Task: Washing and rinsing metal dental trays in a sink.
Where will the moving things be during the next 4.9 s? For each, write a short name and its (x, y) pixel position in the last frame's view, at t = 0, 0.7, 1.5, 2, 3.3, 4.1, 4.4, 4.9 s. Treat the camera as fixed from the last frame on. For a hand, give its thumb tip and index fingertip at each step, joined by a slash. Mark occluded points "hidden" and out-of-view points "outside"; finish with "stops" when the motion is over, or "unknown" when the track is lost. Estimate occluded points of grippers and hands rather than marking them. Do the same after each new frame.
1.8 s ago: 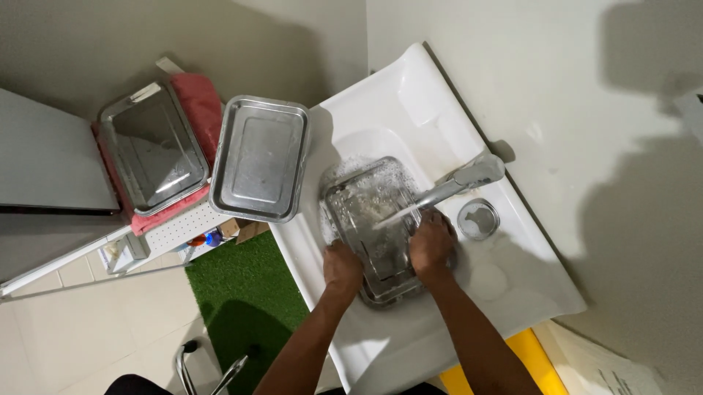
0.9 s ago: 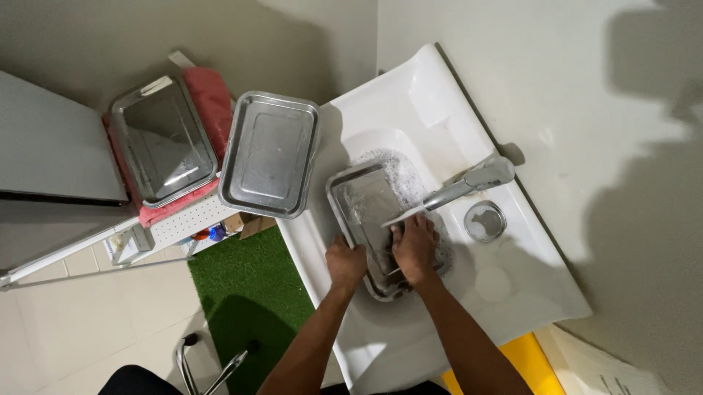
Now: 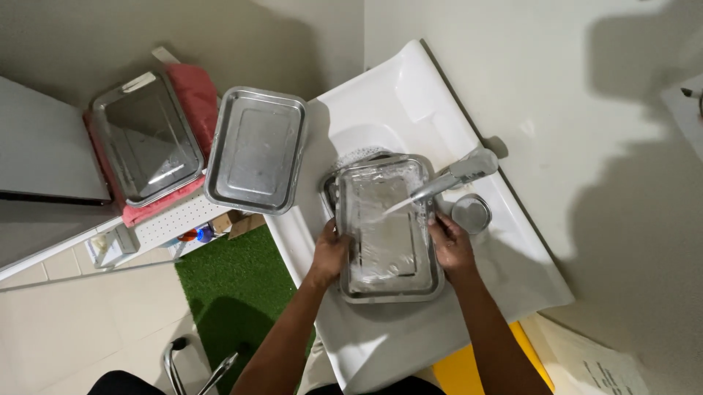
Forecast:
rectangular stainless steel tray: (388, 228) (370, 223) (380, 205) (382, 215) (379, 225) (382, 219) (385, 223) (383, 208)
left hand: (348, 238)/(344, 221) (338, 238)/(322, 210) (344, 216)/(342, 199) (340, 225)/(334, 207) (344, 227)/(340, 216) (404, 209)/(403, 178) (411, 228)/(409, 191) (392, 268)/(390, 233)
right hand: (430, 222)/(425, 218) (414, 219)/(411, 211) (428, 200)/(420, 193) (428, 201)/(418, 195) (365, 224)/(368, 196) (420, 232)/(422, 231) (422, 234)/(424, 226) (423, 223)/(425, 217)

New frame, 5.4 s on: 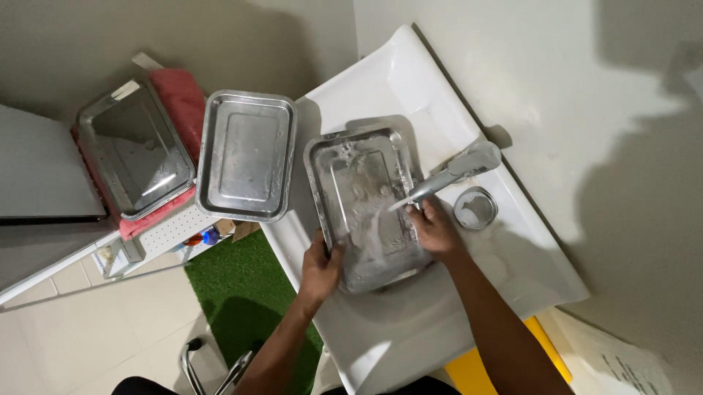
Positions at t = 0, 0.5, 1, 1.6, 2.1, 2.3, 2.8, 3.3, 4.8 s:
rectangular stainless steel tray: (368, 208) (378, 252) (367, 275) (381, 255) (382, 256) (369, 253) (341, 218) (318, 153) (387, 225)
left hand: (342, 242)/(335, 231) (334, 267)/(336, 253) (314, 277)/(327, 274) (333, 262)/(335, 255) (339, 263)/(340, 256) (327, 279)/(326, 270) (303, 260)/(303, 259) (304, 220)/(303, 214) (340, 230)/(338, 211)
right hand: (410, 209)/(416, 207) (414, 233)/(412, 218) (418, 234)/(411, 238) (424, 247)/(425, 227) (434, 240)/(431, 225) (420, 229)/(413, 214) (390, 192)/(392, 179) (374, 124)/(376, 96) (432, 223)/(427, 206)

